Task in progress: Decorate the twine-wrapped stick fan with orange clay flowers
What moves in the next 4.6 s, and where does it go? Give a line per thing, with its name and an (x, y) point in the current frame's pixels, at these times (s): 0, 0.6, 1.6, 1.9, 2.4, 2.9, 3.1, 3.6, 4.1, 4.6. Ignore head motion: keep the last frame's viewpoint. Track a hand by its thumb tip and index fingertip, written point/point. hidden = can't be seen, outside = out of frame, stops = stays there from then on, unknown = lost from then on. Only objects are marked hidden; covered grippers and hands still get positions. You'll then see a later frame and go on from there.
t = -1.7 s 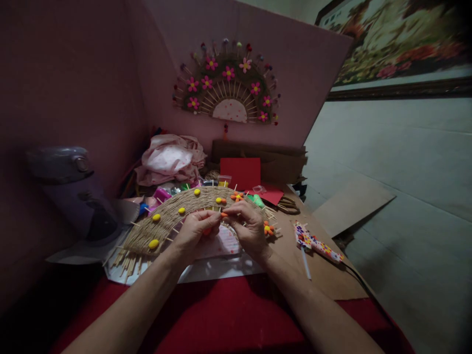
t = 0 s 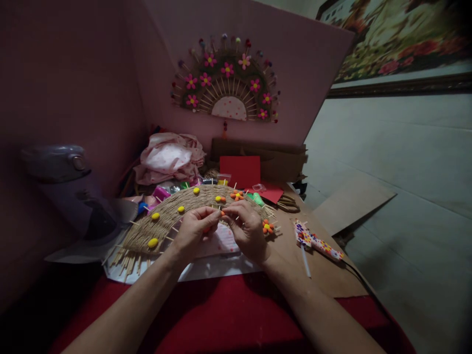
small orange clay petal: (222, 213) (222, 213) (222, 214) (222, 213) (221, 212) (221, 213) (222, 209) (223, 194) stops
right hand: (225, 217)/(222, 214) (223, 219)/(221, 214) (224, 217)/(222, 215) (224, 217)/(222, 215) (226, 216)/(223, 215) (224, 217)/(222, 217) (226, 213)/(222, 213) (222, 192)/(221, 193) (221, 193)/(220, 196) (220, 194)/(218, 197)

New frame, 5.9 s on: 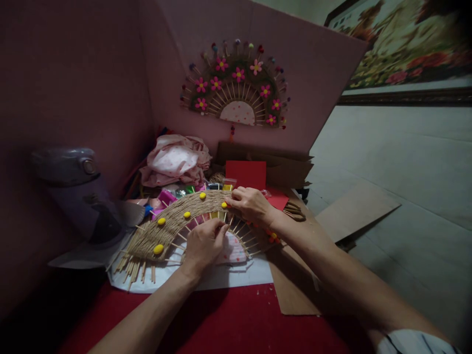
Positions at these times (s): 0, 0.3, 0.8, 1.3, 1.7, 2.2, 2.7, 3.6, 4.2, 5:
orange clay lump: hidden hidden hidden hidden hidden hidden hidden (210, 225) (228, 233) (227, 231)
left hand: (225, 226)/(226, 230) (225, 226)/(226, 230) (225, 226)/(226, 231) (226, 227)/(227, 231) (226, 227)/(226, 231) (226, 227)/(226, 233) (227, 228)/(226, 232) (215, 212)/(218, 210) (232, 219)/(233, 220) (239, 232)/(232, 230)
right hand: (228, 208)/(228, 203) (229, 204)/(229, 199) (232, 200)/(227, 199) (227, 201)/(225, 201) (231, 197)/(225, 197) (237, 200)/(228, 199) (236, 201)/(228, 201) (241, 197)/(234, 190) (233, 233)/(232, 234) (236, 235)/(233, 236)

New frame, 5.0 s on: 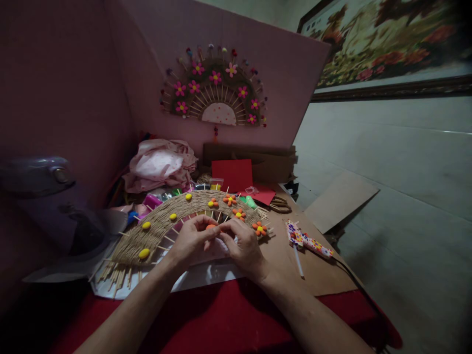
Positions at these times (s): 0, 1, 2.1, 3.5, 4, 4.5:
orange clay lump: (211, 229) (208, 229) hidden (204, 244) stops
left hand: (222, 228)/(217, 227) (219, 228)/(216, 220) (220, 223)/(215, 231) (221, 223)/(213, 237) (219, 221)/(214, 237) (220, 222)/(216, 234)
right hand: (221, 232)/(218, 233) (218, 233)/(217, 230) (225, 223)/(227, 224) (221, 232)/(220, 227) stops

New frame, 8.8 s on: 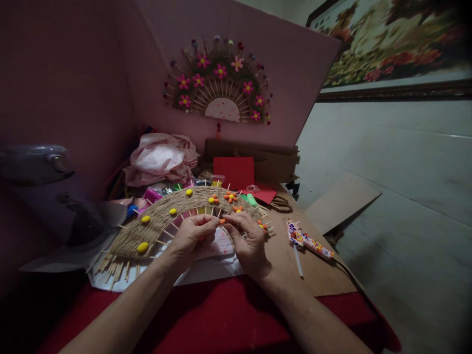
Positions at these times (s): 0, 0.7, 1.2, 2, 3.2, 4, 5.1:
small orange clay petal: (222, 221) (223, 224) (212, 213) hidden (209, 196) stops
left hand: (220, 219)/(216, 228) (220, 220)/(212, 235) (214, 216)/(213, 214) (206, 190)/(206, 190) (206, 195)/(208, 195) (204, 202)/(207, 198) (202, 205)/(210, 199)
right hand: (227, 225)/(222, 219) (225, 224)/(223, 225) (236, 191)/(235, 197) (227, 179)/(227, 188) (224, 183)/(226, 188) stops

